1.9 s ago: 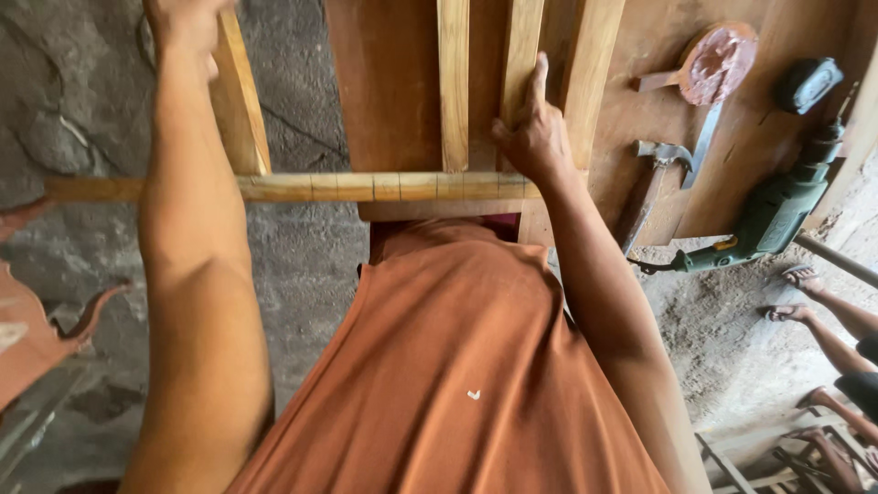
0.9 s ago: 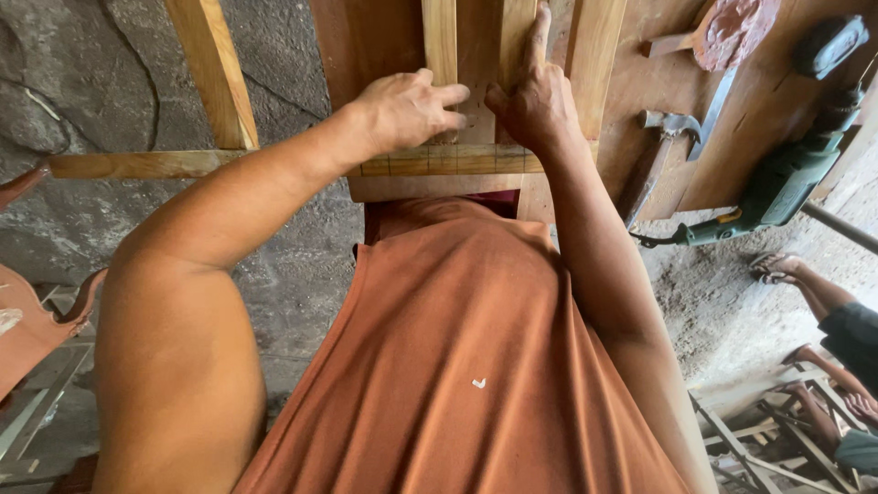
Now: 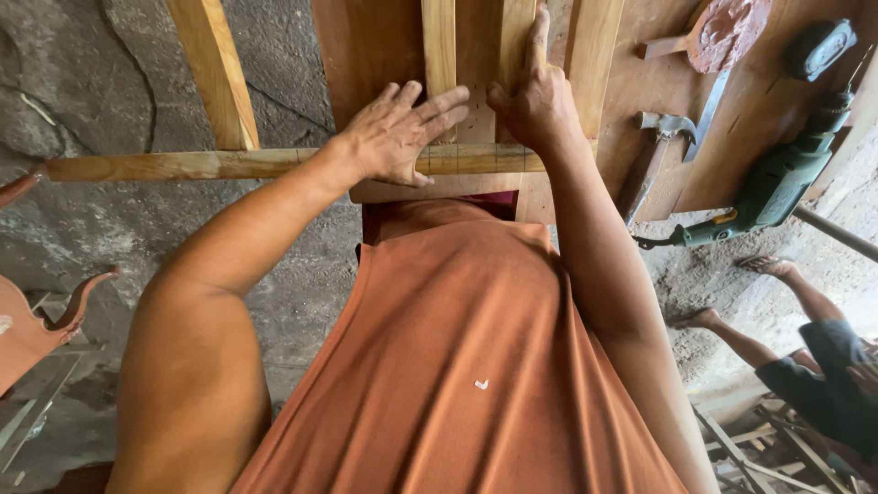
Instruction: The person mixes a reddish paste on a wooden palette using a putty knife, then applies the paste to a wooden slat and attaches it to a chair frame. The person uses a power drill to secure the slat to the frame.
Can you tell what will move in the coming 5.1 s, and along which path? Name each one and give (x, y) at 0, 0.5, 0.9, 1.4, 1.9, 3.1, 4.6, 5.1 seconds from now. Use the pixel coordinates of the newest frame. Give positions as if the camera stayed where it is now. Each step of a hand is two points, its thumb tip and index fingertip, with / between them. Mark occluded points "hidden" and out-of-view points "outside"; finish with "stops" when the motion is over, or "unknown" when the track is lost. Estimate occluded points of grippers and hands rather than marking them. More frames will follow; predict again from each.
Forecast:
wooden chair frame: (370, 162) (372, 156) (366, 157) (368, 157) (401, 155) (354, 128) hidden (324, 139)
curved wooden slat: (439, 58) (437, 61) (434, 61) (435, 58) (425, 33) (424, 68) hidden (444, 108)
green power drill: (779, 187) (779, 187) (779, 187) (779, 187) (779, 187) (727, 181) (450, 341) (434, 331)
left hand: (426, 193)/(462, 108) (411, 188)/(459, 105) (398, 181)/(452, 107) (401, 177)/(454, 108) (387, 173)/(440, 104) (358, 141)/(408, 71) unknown
right hand: (499, 91)/(557, 7) (494, 85)/(553, 5) (486, 86)/(546, 7) (487, 84)/(550, 8) (522, 91)/(576, 36) (730, 196)/(720, 188) (412, 380)/(437, 350) (396, 369)/(419, 338)

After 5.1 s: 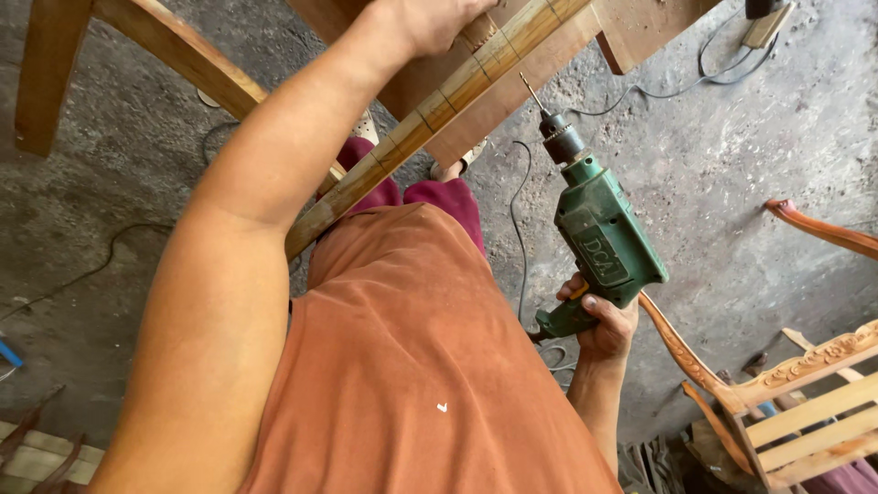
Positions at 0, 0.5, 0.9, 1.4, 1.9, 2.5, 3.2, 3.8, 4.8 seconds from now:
wooden chair frame: (398, 145) (392, 104) outside outside (145, 13) (267, 24) outside (378, 44) (372, 55)
curved wooden slat: (475, 25) outside outside outside outside outside outside outside outside
green power drill: (606, 240) (682, 262) (686, 196) outside outside outside stops
left hand: (460, 21)/(478, 12) outside outside (269, 19)/outside (241, 52)/(233, 47) (303, 17)/(299, 20) outside outside outside
right hand: (591, 301)/(595, 261) (630, 303)/(641, 266) (644, 262)/(653, 220) (811, 142)/(817, 103) outside outside outside outside outside

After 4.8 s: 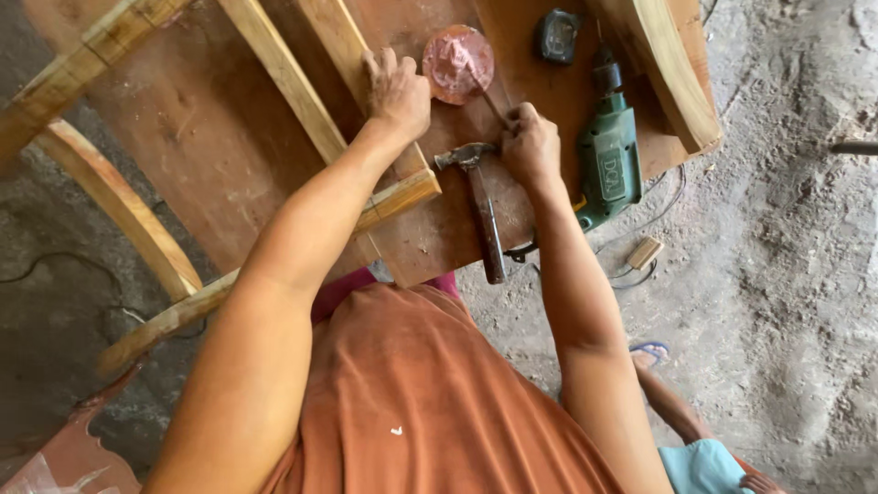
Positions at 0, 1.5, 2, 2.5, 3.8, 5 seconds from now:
wooden chair frame: (261, 206) hidden (326, 254) (306, 247) (310, 265) (308, 268)
curved wooden slat: (669, 66) (669, 66) (669, 66) (688, 72) (396, 135) (389, 138)
left hand: (417, 97)/(415, 95) (148, 166)/(82, 145) (183, 201)/(191, 199) (191, 201)/(118, 168) (385, 257)/(377, 226) (393, 257)/(381, 224)

